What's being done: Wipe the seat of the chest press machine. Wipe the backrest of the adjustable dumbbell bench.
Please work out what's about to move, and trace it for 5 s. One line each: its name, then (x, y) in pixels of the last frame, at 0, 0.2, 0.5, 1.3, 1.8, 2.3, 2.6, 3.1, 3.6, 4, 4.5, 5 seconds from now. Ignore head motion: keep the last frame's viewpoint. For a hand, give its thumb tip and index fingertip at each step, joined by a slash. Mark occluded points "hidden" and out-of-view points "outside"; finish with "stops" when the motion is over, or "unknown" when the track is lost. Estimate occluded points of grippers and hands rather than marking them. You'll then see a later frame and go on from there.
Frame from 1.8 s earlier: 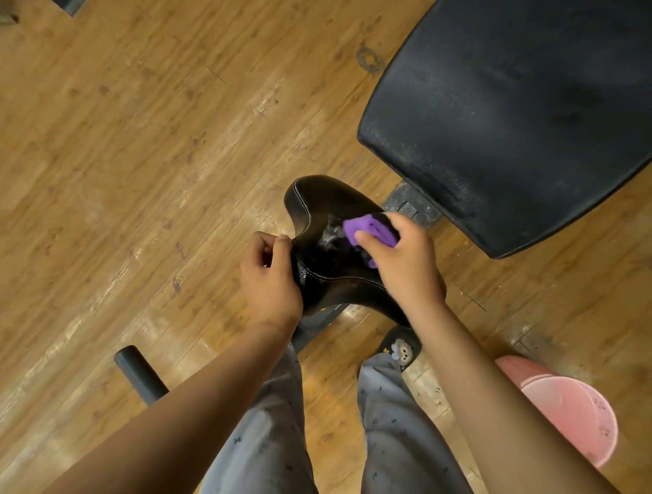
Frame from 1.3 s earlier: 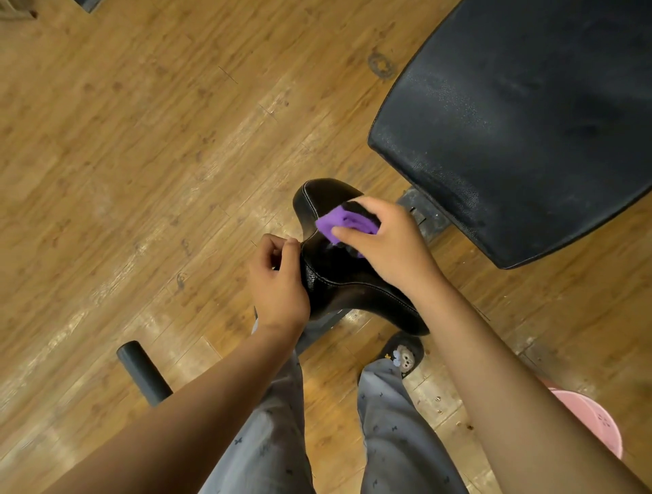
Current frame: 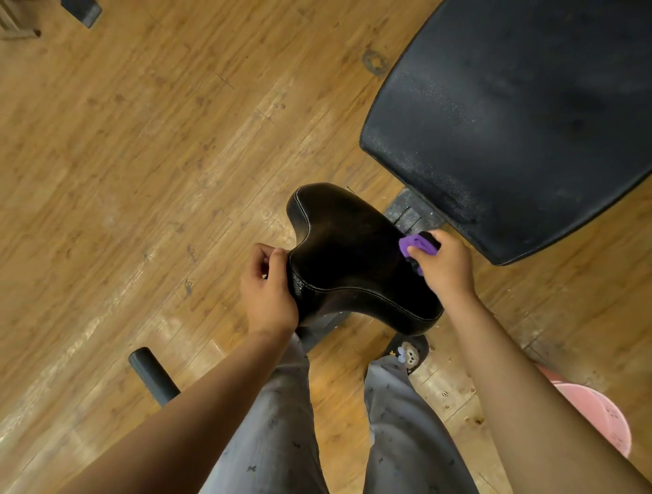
purple and black cleaning cloth: (419, 247) (434, 270) (376, 258) (348, 217) (334, 241) (502, 451) outside outside outside outside hidden hidden
left hand: (279, 250)/(285, 267) (277, 250)/(284, 266) (280, 251)/(283, 270) (278, 251)/(288, 266) (277, 253)/(286, 268) (281, 343)/(276, 325) outside outside outside outside unknown
right hand: (411, 246)/(419, 241) (427, 267)/(433, 270) (366, 258)/(376, 241) (344, 221)/(348, 206) (322, 248)/(321, 229) (474, 435)/(487, 435) outside outside outside outside unknown

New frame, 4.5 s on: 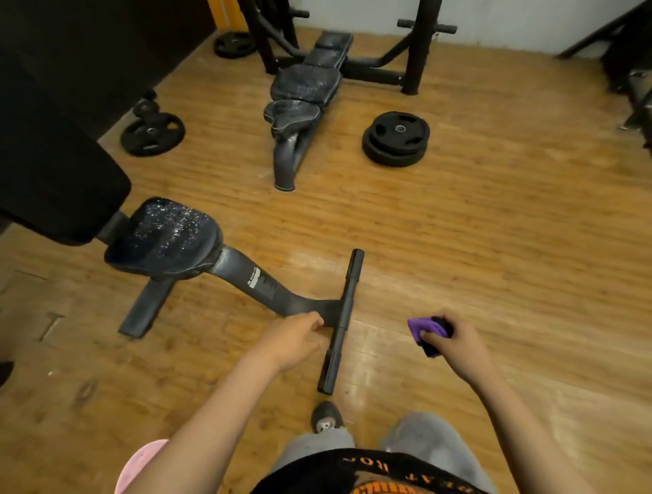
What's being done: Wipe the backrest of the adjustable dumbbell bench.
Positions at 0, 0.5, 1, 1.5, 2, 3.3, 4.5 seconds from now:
purple and black cleaning cloth: (429, 332) (338, 203) (276, 185) (231, 219) (228, 231) (213, 218) (214, 212)
left hand: (321, 337)/(323, 321) (297, 256)/(291, 254) (268, 232)/(261, 229) (211, 241)/(199, 238) (217, 244)/(200, 243) (196, 243)/(186, 242) (194, 239)/(185, 243)
right hand: (424, 339)/(424, 331) (337, 208)/(333, 203) (275, 190)/(273, 186) (229, 221)/(229, 217) (223, 232)/(222, 226) (210, 221)/(204, 216) (208, 216)/(204, 213)

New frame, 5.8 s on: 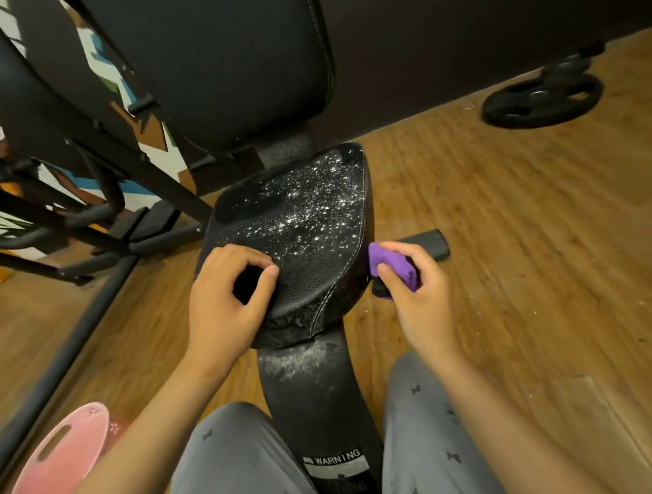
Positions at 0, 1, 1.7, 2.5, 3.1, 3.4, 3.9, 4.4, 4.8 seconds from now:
purple and black cleaning cloth: (392, 268) (384, 165) (344, 327) (319, 336) (270, 364) (235, 353) (206, 341) (191, 352) (218, 362)
left hand: (271, 264)/(273, 269) (254, 264)/(267, 272) (250, 282)/(254, 285) (292, 376)/(291, 350) (309, 382)/(275, 337) (254, 346)/(234, 342) (222, 333)/(207, 335) (205, 345)/(185, 351) (229, 349)/(215, 352)
right hand: (379, 266)/(377, 248) (375, 165)/(371, 154) (330, 325)/(328, 307) (307, 333)/(312, 318) (317, 372)/(291, 346) (293, 311)/(279, 306) (299, 274)/(289, 276) stops

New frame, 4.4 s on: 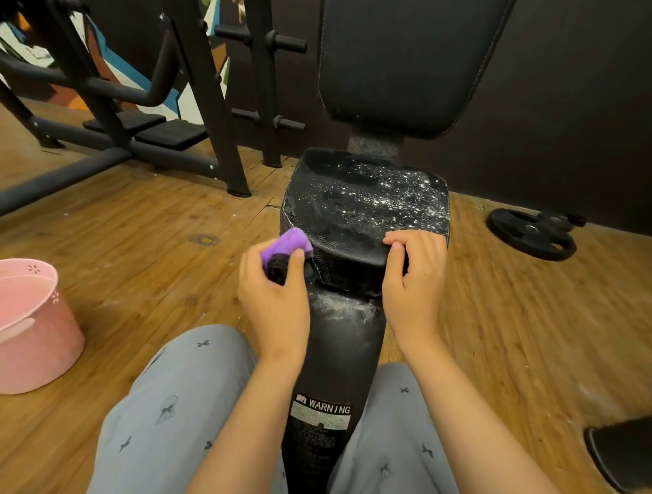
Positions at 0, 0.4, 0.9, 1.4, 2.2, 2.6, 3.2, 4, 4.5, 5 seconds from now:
purple and black cleaning cloth: (286, 253) (307, 272) (292, 265) (262, 229) (272, 196) (265, 216) (245, 220) (263, 218) (283, 172) (304, 156)
left hand: (295, 254)/(289, 248) (318, 268)/(315, 262) (301, 266)/(301, 254) (265, 224)/(263, 218) (276, 194)/(275, 187) (270, 204)/(273, 204) (243, 207)/(267, 214) (272, 223)/(270, 204) (289, 172)/(290, 161) (304, 158)/(306, 151)
right hand: (403, 242)/(385, 241) (403, 243)/(384, 241) (384, 209)/(370, 210) (364, 218)/(354, 225) (359, 220)/(352, 226) (358, 222)/(350, 228) (361, 221)/(351, 228) (357, 221)/(351, 229) (356, 218)/(351, 228) (352, 218)/(350, 229)

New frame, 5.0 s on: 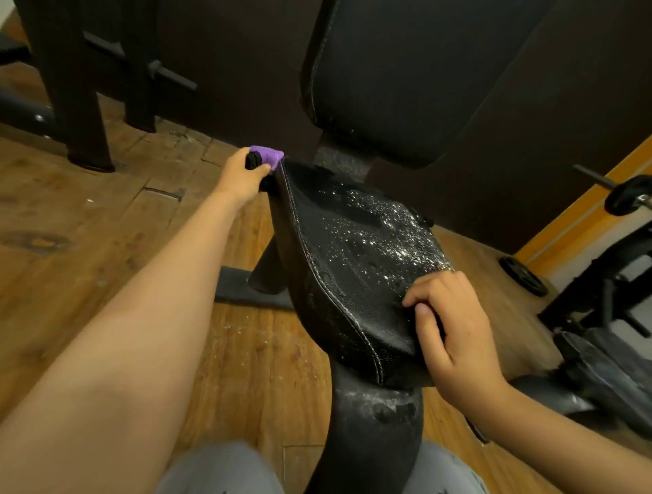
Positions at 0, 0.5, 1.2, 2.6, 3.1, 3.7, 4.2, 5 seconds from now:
purple and black cleaning cloth: (265, 161) (266, 214) (334, 368) (385, 160) (303, 149) (324, 158) (349, 181) (382, 184)
left hand: (267, 165)/(267, 153) (278, 218)/(279, 203) (351, 364)/(349, 359) (328, 261)/(318, 236) (327, 259)/(315, 232) (330, 261)/(320, 231) (311, 260)/(317, 234) (310, 258)/(316, 233)
right hand: (419, 298)/(404, 306) (407, 305)/(407, 311) (435, 314)/(436, 320) (384, 160)/(391, 137) (299, 153)/(290, 136) (326, 162)/(316, 145) (353, 181)/(342, 171) (386, 185)/(377, 176)

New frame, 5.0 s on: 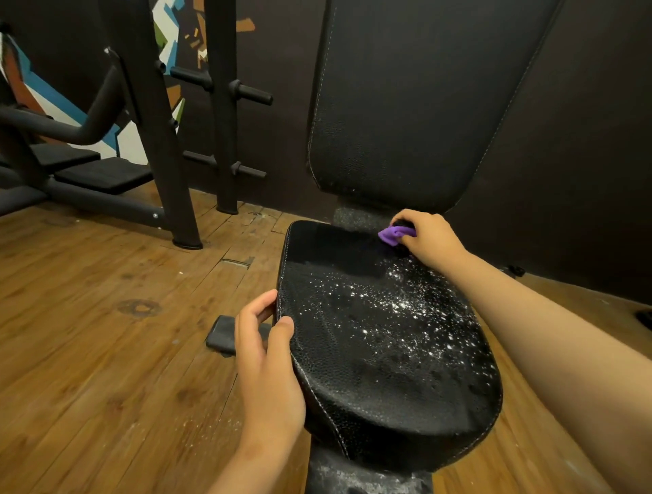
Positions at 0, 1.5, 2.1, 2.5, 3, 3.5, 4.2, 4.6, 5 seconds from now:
purple and black cleaning cloth: (396, 234) (445, 274) (447, 256) (488, 314) (451, 272) (464, 288) (414, 276) (406, 263) (405, 278)
left hand: (283, 312)/(286, 288) (296, 312)/(285, 288) (289, 319)/(284, 289) (298, 321)/(286, 288) (295, 322)/(283, 288) (291, 317)/(283, 289) (285, 320)/(288, 292) stops
right hand: (401, 235)/(390, 228) (444, 277)/(431, 267) (447, 259)/(436, 251) (484, 319)/(469, 304) (447, 273)/(441, 266) (453, 291)/(450, 281) (409, 281)/(403, 272) (400, 271)/(397, 261) (397, 283)/(391, 273)

